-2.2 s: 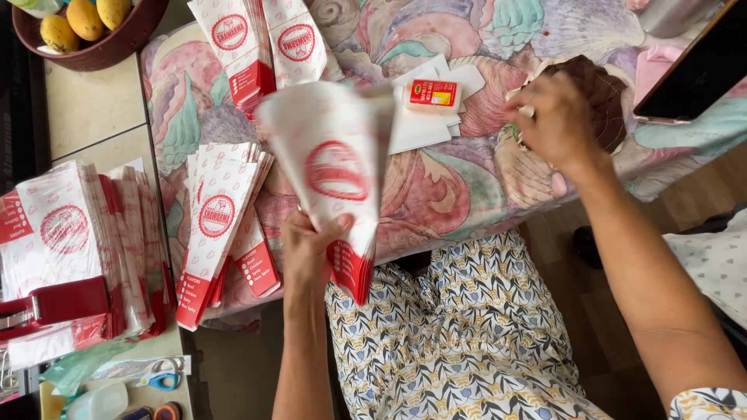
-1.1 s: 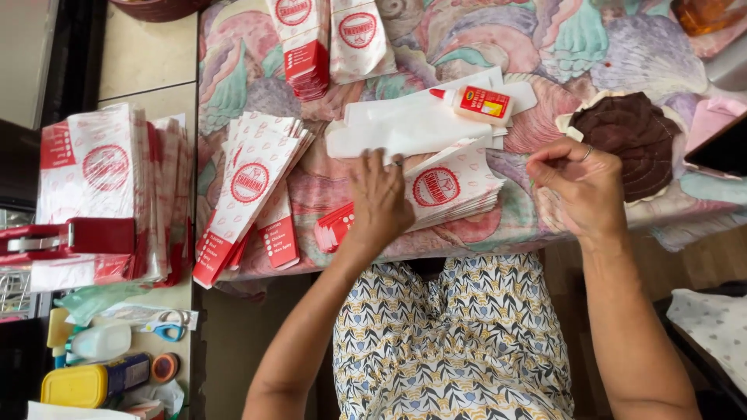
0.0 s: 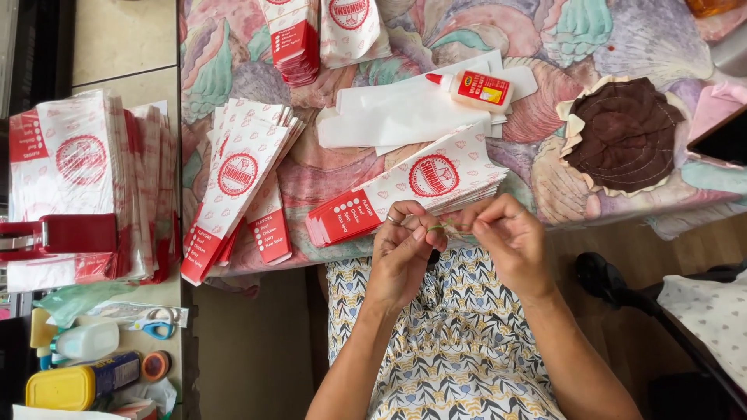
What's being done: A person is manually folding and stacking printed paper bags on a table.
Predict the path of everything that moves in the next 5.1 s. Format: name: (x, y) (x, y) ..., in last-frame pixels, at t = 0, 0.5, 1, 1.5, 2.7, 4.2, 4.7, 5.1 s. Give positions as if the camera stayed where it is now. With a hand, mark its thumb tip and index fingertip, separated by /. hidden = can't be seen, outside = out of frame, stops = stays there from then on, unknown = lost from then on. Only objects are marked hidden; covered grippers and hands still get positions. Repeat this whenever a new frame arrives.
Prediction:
bundle of printed shawarma bags: (414, 187) (414, 187) (413, 187) (412, 192) (425, 220) (441, 203) (457, 185) (452, 191)
green rubber band: (449, 230) (506, 209) (452, 212) hidden (436, 213) (411, 235) (421, 205) (443, 212)
left hand: (422, 229)/(421, 210) (415, 194)/(410, 169) (404, 195)/(392, 174) (409, 191)/(396, 170) (419, 227)/(425, 221) (401, 225)/(389, 238) (442, 207)/(400, 202) (441, 208)/(401, 209)
right hand: (472, 223)/(479, 227) (497, 226)/(523, 186) (454, 215)/(451, 202) (453, 222)/(452, 219) (444, 230)/(430, 183) (501, 223)/(499, 170) (443, 214)/(447, 191) (453, 195)/(466, 190)

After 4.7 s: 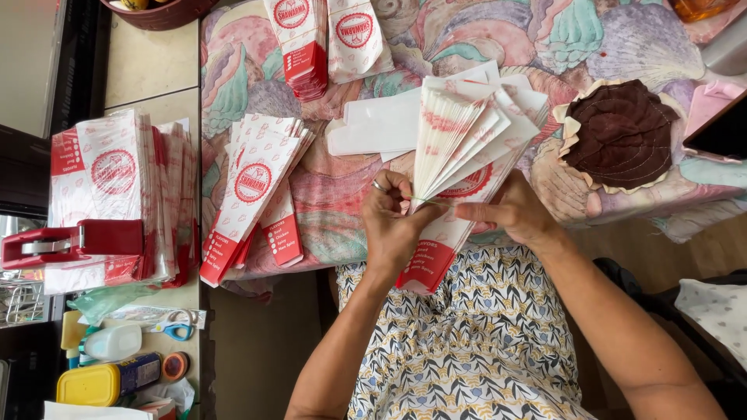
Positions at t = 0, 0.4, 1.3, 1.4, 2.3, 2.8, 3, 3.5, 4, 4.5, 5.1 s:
bundle of printed shawarma bags: (458, 181) (454, 187) (439, 210) (435, 213) (180, 125) (177, 77) (175, 70) (206, 39) (333, 73) (395, 173) (215, 3)
green rubber band: (425, 201) (446, 208) (441, 229) (438, 233) (214, 139) (206, 88) (200, 77) (227, 51) (330, 99) (378, 183) hidden
bundle of printed shawarma bags: (355, 28) (355, 28) (355, 28) (355, 28) (354, 15) outside (354, 16) stops
left hand: (445, 202)/(405, 199) (445, 204)/(406, 207) (392, 178)/(425, 197) (392, 189)/(419, 195) (194, 145)/(185, 142) (185, 93)/(181, 102) (181, 82)/(177, 91) (208, 52)/(198, 48) (316, 92)/(312, 57) (370, 176)/(377, 156) (153, 266)/(129, 255)
right hand: (446, 209)/(449, 188) (455, 191)/(468, 187) (455, 193)/(465, 178) (450, 191)/(458, 173) (358, 15)/(367, 10) outside (347, 12)/(363, 1) (300, 57)/(297, 54) (342, 41)/outside (430, 167)/(406, 148) (225, 9)/outside

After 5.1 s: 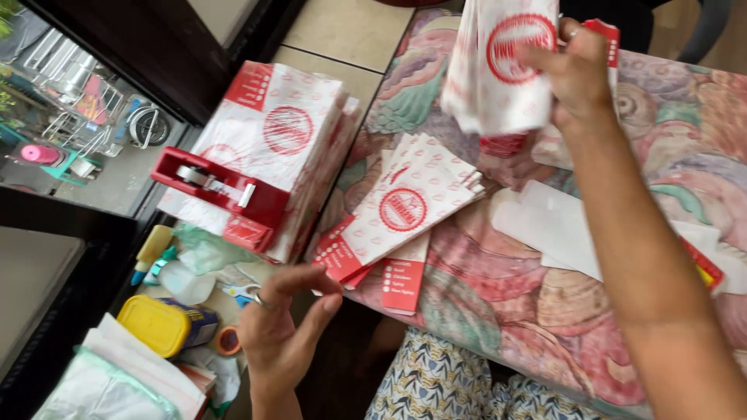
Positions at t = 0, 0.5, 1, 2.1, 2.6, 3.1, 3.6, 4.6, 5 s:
bundle of printed shawarma bags: (508, 41) (459, 74) (459, 88) stops
white paper templates: (566, 231) (566, 231) (566, 231) (566, 231) (625, 256) (604, 216) (619, 224) stops
glue bottle with red cap: (703, 266) (703, 266) (703, 266) (703, 266) (703, 266) (688, 239) stops
fanned pile of printed paper bags: (394, 218) (394, 218) (394, 218) (407, 199) (409, 210) (419, 217) (423, 220) (428, 232) (428, 232)
small bunch of printed paper bags: hidden hidden hidden hidden hidden hidden (467, 244) outside (627, 401)
left hand: (334, 296)/(317, 272) (301, 335)/(294, 318) (387, 369)/(385, 343) (439, 257)/(368, 192) (420, 263)/(373, 204) (402, 270)/(378, 222) (409, 255)/(387, 232) (527, 392)/(538, 348) (462, 363)/(465, 320)
right hand: (512, 50)/(534, 37) (455, 81)/(473, 72) (435, 137)/(439, 108) (454, 170)/(475, 149) (523, 232)/(529, 184) (604, 247)/(596, 210) (613, 312)/(623, 290) (651, 356)/(668, 348) (702, 367)/(721, 357)

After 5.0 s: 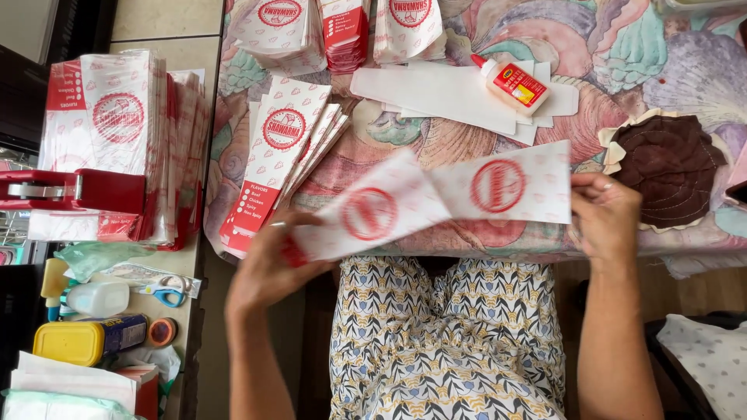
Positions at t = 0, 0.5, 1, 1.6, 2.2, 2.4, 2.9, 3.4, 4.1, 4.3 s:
small bunch of printed paper bags: (364, 216) (420, 201) (488, 186) (444, 200) (444, 200) (444, 200) (444, 200) (444, 200) (444, 200) hidden
printed shawarma paper bag: (490, 187) (519, 189) hidden hidden hidden hidden hidden hidden hidden hidden
small bunch of printed paper bags: hidden hidden hidden hidden hidden (275, 154) (341, 165) (441, 230) (421, 242) (322, 240)
printed shawarma paper bag: hidden hidden hidden hidden hidden hidden hidden hidden (522, 209) (485, 191)
left hand: (333, 263)/(323, 226) (373, 244)/(374, 189) (433, 234)/(442, 175) (444, 214)/(445, 174) (294, 181)/(241, 173) (287, 197)/(242, 199) (307, 228)/(272, 178) (375, 272)/(379, 217) (364, 282)/(361, 217) (273, 294)/(253, 239)
right hand: (557, 192)/(567, 177) (551, 187)/(549, 184) (524, 209)/(536, 174) (474, 211)/(466, 176) (468, 226)/(472, 167) (472, 229)/(474, 171) (501, 175)/(490, 158) (509, 198)/(513, 174) (519, 188)/(522, 179) (559, 179)/(564, 165)

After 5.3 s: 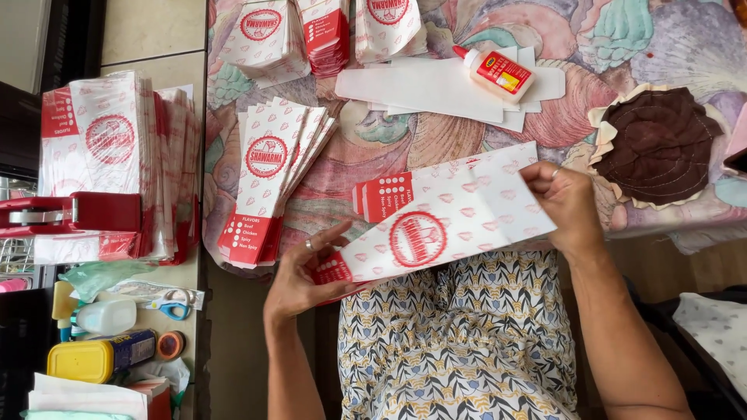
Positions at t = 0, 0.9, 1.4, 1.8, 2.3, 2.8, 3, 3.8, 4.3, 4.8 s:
small bunch of printed paper bags: (414, 240) (417, 248) (366, 262) (287, 267) (402, 255) (276, 268) (372, 257) (415, 245) (466, 191) (447, 189)
printed shawarma paper bag: hidden hidden (484, 210) (463, 188) (463, 188) hidden hidden hidden hidden hidden
printed shawarma paper bag: hidden hidden hidden hidden (500, 221) (470, 189) (460, 183) (460, 183) hidden hidden
printed shawarma paper bag: hidden hidden hidden hidden hidden hidden hidden hidden (696, 194) (600, 198)
left hand: (354, 292)/(344, 226) (359, 299)/(350, 226) (308, 307)/(296, 249) (241, 342)/(211, 282) (341, 300)/(337, 236) (243, 342)/(207, 282) (329, 314)/(306, 244) (358, 297)/(348, 230) (403, 233)/(413, 175) (427, 220)/(435, 162)
right hand: (506, 190)/(510, 180) (489, 212)/(489, 201) (530, 185)/(530, 165) (571, 164)/(570, 153) (496, 209)/(498, 187) (556, 168)/(553, 160) (524, 170)/(525, 167) (502, 205)/(498, 194) (664, 209)/(675, 174) (679, 221)/(683, 189)

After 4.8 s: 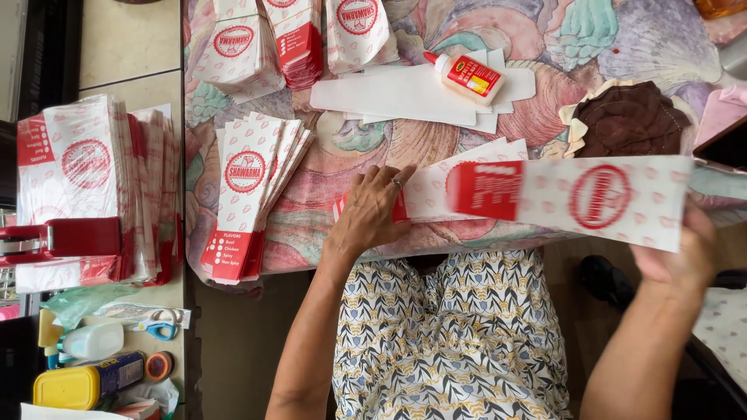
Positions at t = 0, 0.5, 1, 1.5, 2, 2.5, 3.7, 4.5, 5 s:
small bunch of printed paper bags: (426, 192) (437, 208) (328, 226) (320, 235) (411, 234) (212, 246) (430, 195) (421, 198) (421, 198)
printed shawarma paper bag: (572, 195) (446, 207) (468, 176) (443, 180) (443, 180) hidden hidden hidden hidden
small bunch of printed paper bags: hidden hidden hidden hidden hidden hidden hidden (235, 185) (255, 180)
left hand: (408, 225)/(412, 167) (413, 263)/(402, 162) (309, 277)/(286, 228) (295, 288)/(276, 243) (373, 284)/(360, 227) (216, 316)/(169, 291) (432, 241)/(409, 164) (273, 207)/(216, 198) (242, 234)/(199, 198)
right hand: (654, 212)/(657, 180) (521, 189)/(523, 165) (533, 160)/(539, 155) (540, 159)/(535, 148) (481, 210)/(485, 184) (534, 175)/(529, 167) (465, 236)/(448, 151) (442, 209)/(438, 151) (464, 182)/(458, 146)

